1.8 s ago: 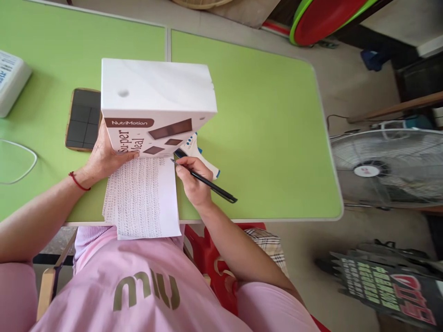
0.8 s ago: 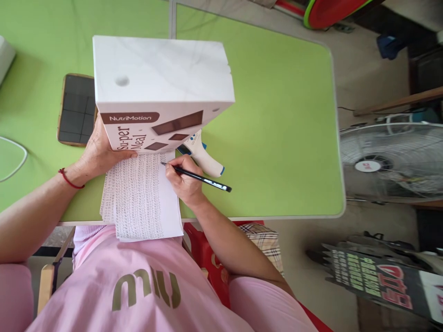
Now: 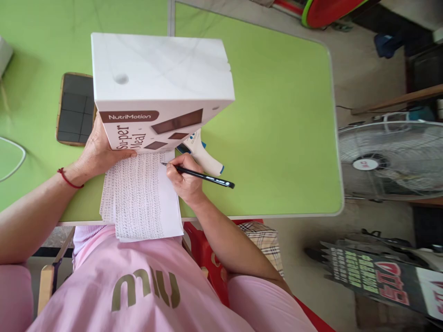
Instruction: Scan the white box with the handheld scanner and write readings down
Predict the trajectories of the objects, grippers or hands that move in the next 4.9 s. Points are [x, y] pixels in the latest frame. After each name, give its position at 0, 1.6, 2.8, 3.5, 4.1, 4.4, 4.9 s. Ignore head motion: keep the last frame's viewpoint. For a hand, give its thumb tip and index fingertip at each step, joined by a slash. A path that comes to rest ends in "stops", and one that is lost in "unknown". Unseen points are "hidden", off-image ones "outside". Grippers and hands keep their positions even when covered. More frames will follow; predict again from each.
white NutriMotion box: [160, 95] [160, 95] hidden [148, 99] [163, 123] stops
black pen: [199, 175] [204, 176] [177, 188] [195, 207] stops
white and blue handheld scanner: [201, 153] [201, 153] [201, 153] [235, 150] [173, 190] [170, 186] [171, 185]
right hand: [170, 165]/[172, 169] [174, 164]/[175, 169] [183, 174]/[168, 168] [201, 165]/[209, 148] [156, 211]/[156, 204] [154, 203]/[153, 201] [153, 200]/[151, 202]

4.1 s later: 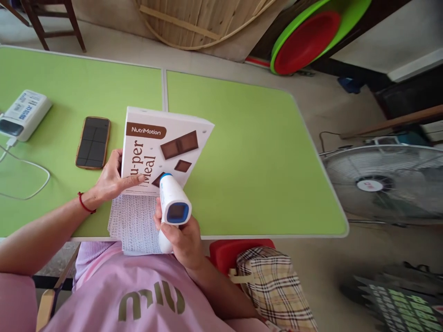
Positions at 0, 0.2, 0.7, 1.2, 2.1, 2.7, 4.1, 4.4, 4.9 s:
white NutriMotion box: [163, 149] [163, 149] [163, 147] [163, 148] [154, 123] stops
black pen: [195, 222] [195, 222] [195, 222] [195, 222] [195, 222] [195, 222] [198, 192] stops
white and blue handheld scanner: [173, 203] [171, 200] [171, 199] [171, 199] [191, 165] [195, 168] stops
left hand: [143, 181]/[133, 153] [143, 180]/[132, 154] [144, 179]/[132, 152] [145, 178]/[133, 152] [138, 159]/[124, 126] [129, 159]/[106, 136] [155, 220]/[158, 199] stops
right hand: [159, 223]/[160, 219] [157, 217]/[156, 216] [156, 215]/[155, 217] [155, 213]/[156, 219] [188, 173]/[194, 160] [190, 185]/[192, 184] [169, 184]/[169, 188] stops

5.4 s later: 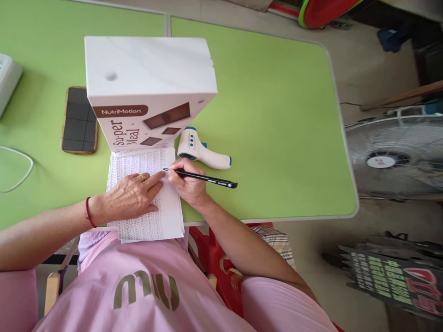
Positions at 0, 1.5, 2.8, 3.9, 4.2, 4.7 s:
white NutriMotion box: [148, 92] [148, 92] [148, 92] [147, 94] [157, 129] [156, 131]
black pen: [201, 177] [206, 177] [208, 177] [160, 198] stops
white and blue handheld scanner: [200, 150] [200, 150] [200, 150] [195, 142] [186, 204] [167, 190]
left hand: [153, 205]/[158, 187] [152, 206]/[157, 186] [153, 204]/[157, 185] [133, 142]/[108, 101] [136, 159]/[121, 133] [135, 160]/[122, 132]
right hand: [169, 170]/[171, 174] [173, 168]/[175, 173] [175, 166]/[175, 172] [191, 157]/[197, 142] [166, 224]/[168, 215] [148, 208]/[152, 204]

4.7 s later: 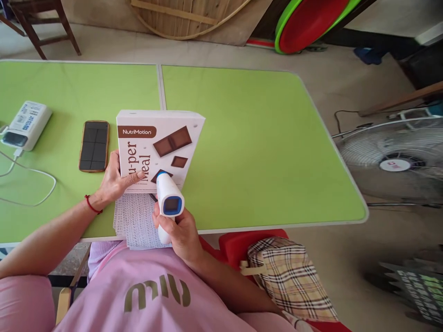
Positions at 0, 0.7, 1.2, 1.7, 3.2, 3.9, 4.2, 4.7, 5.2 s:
white NutriMotion box: [158, 150] [158, 149] [159, 149] [159, 149] [145, 128] stops
black pen: [166, 210] [166, 210] [166, 210] [166, 210] [166, 210] [178, 201] [198, 191] [209, 194] [201, 193]
white and blue handheld scanner: [168, 198] [166, 200] [166, 200] [166, 201] [185, 161] [192, 164] stops
left hand: [142, 175]/[129, 153] [147, 175]/[134, 155] [146, 176]/[134, 155] [146, 177]/[134, 156] [134, 161]/[115, 136] [144, 182]/[148, 181] [154, 193]/[157, 185] [164, 206]/[161, 188] [160, 204]/[162, 189]
right hand: [154, 216]/[158, 213] [152, 216]/[155, 213] [152, 217]/[154, 212] [153, 217]/[154, 214] [191, 171]/[188, 156] [175, 193]/[162, 188] [186, 189]/[194, 181] [175, 185]/[177, 184] [172, 185]/[174, 190]

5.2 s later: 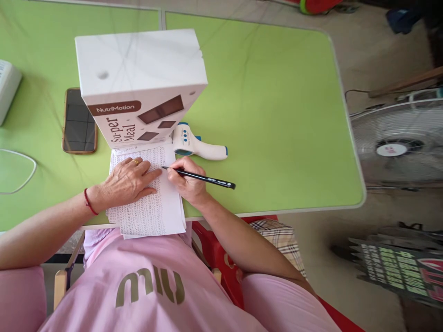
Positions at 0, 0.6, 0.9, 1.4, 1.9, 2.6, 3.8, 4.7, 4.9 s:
black pen: [199, 177] [198, 178] [200, 177] [200, 177] [202, 177] [205, 178] [203, 177] [204, 187] [179, 196]
left hand: [155, 189]/[157, 173] [156, 190]/[156, 174] [155, 189]/[156, 173] [155, 189]/[155, 174] [155, 189]/[155, 174] [155, 189]/[156, 173] [155, 189]/[156, 174] [150, 176]/[149, 166] [126, 159]/[107, 147]

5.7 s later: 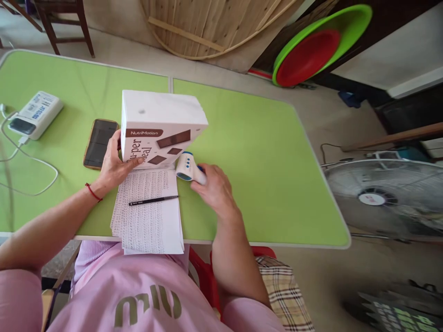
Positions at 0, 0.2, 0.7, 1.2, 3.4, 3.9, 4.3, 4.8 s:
white NutriMotion box: [160, 132] [161, 133] [165, 152] [164, 151] [170, 134] [167, 131] [164, 128] [160, 125]
white and blue handheld scanner: [190, 169] [232, 183] [178, 206] [173, 201] [195, 177] [186, 172] [184, 171] [192, 173]
right hand: [194, 180]/[196, 167] [202, 196]/[209, 179] [155, 223]/[158, 213] [155, 216]/[153, 209] [182, 195]/[184, 183] [191, 181]/[187, 164] [191, 181]/[185, 164] [170, 197]/[166, 201]

